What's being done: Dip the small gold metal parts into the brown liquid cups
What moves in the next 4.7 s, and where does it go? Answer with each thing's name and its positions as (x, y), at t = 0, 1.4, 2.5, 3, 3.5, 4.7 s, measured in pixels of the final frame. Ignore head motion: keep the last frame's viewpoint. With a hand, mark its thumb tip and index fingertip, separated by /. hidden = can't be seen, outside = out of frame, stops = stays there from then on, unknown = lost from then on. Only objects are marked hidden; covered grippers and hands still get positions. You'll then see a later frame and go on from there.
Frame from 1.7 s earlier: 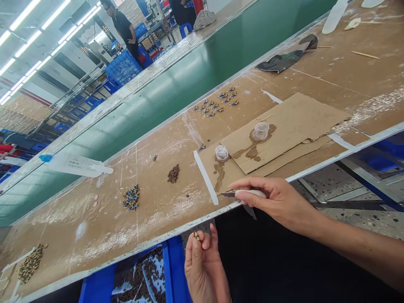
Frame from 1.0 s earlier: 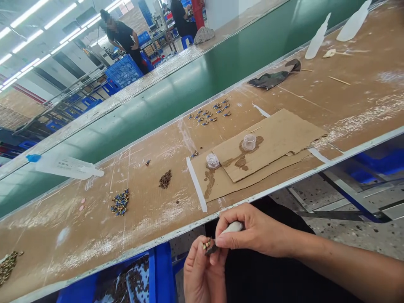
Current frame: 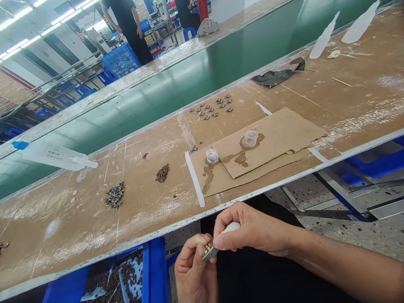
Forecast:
white-handled craft knife: (225, 235) (209, 219) (204, 227) (212, 213) (314, 138) (301, 127)
small gold metal part: (208, 247) (184, 229) (193, 233) (194, 232) (193, 190) (256, 126)
left hand: (202, 250)/(203, 241) (187, 234)/(180, 227) (193, 237)/(186, 231) (191, 239)/(185, 234) (191, 194)/(181, 191) (258, 124)/(247, 127)
right hand: (216, 249)/(222, 251) (209, 214)/(217, 224) (202, 226)/(209, 235) (216, 204)/(225, 220) (308, 132)/(307, 134) (329, 111)/(323, 112)

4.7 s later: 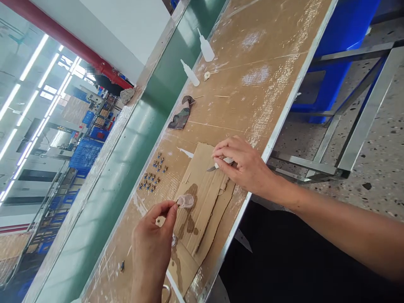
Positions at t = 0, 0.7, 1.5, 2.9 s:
small gold metal part: (179, 203) (181, 202) outside outside
left hand: (175, 206)/(174, 208) (177, 204)/(178, 208) outside outside
right hand: (218, 159)/(215, 162) (218, 158)/(215, 161) (214, 207)/(201, 208) outside

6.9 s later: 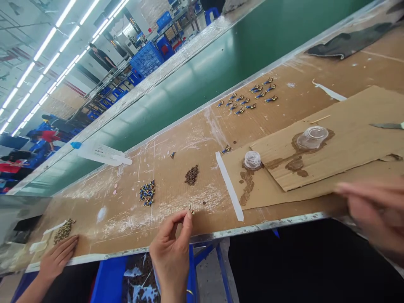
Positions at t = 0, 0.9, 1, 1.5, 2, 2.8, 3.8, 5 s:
small gold metal part: (191, 211) (179, 227) (180, 226) (194, 214) (201, 203) (202, 200) (212, 197) (256, 240)
left hand: (193, 215)/(187, 215) (176, 236)/(174, 233) (178, 237)/(176, 234) (192, 219)/(193, 219) (200, 206)/(195, 207) (203, 203)/(195, 203) (212, 200)/(210, 204) (244, 250)/(245, 243)

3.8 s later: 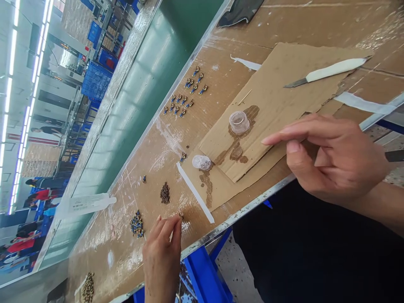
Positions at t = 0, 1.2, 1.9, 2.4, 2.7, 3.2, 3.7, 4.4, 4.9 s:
small gold metal part: (181, 216) (205, 261) (221, 281) (217, 266) (210, 261) (214, 257) (214, 263) (222, 270) (222, 271)
left hand: (179, 221)/(183, 223) (203, 271)/(204, 263) (215, 285)/(223, 293) (212, 276)/(221, 278) (205, 290)/(209, 261) (214, 270)/(212, 260) (211, 274)/(216, 267) (216, 265)/(233, 267) (217, 268)/(231, 266)
right hand: (286, 143)/(268, 142) (216, 270)/(213, 263) (236, 282)/(224, 284) (231, 264)/(218, 268) (220, 252)/(213, 251) (219, 257)/(215, 256) (220, 263)/(218, 261) (228, 280)/(218, 280) (227, 280)/(216, 284)

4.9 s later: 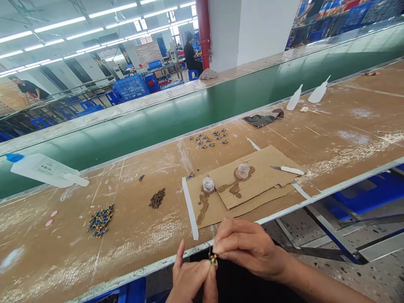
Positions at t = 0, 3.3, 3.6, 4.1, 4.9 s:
small gold metal part: (213, 259) (212, 258) (214, 257) (203, 242) (207, 242)
left hand: (205, 262)/(213, 269) (207, 267)/(211, 267) (208, 263)/(212, 264) (204, 255)/(200, 252) (203, 246)/(200, 248)
right hand: (222, 258)/(214, 257) (219, 255)/(213, 255) (221, 256)/(213, 255) (213, 242)/(205, 240) (214, 243)/(207, 240)

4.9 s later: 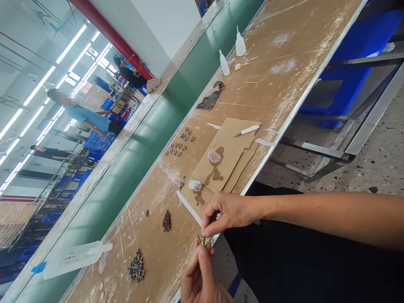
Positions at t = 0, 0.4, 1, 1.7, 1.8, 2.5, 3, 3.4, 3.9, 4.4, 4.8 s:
small gold metal part: (203, 241) (204, 242) (205, 248) (180, 247) (182, 251) (187, 263) (191, 246) (194, 250) (196, 248) stops
left hand: (201, 246)/(201, 249) (206, 252)/(204, 252) (207, 256)/(210, 253) (182, 255)/(181, 256) (184, 256)/(183, 256) (191, 266)/(187, 267) (191, 255)/(186, 258) (200, 259)/(193, 260) (201, 256)/(194, 258) (198, 255)/(195, 257) (196, 256)/(194, 256)
right hand: (205, 240)/(205, 238) (205, 240)/(204, 241) (207, 244)/(205, 247) (184, 243)/(182, 244) (184, 248)/(181, 249) (190, 262)/(181, 266) (189, 239)/(191, 240) (194, 245)/(195, 246) (198, 244)/(197, 247) stops

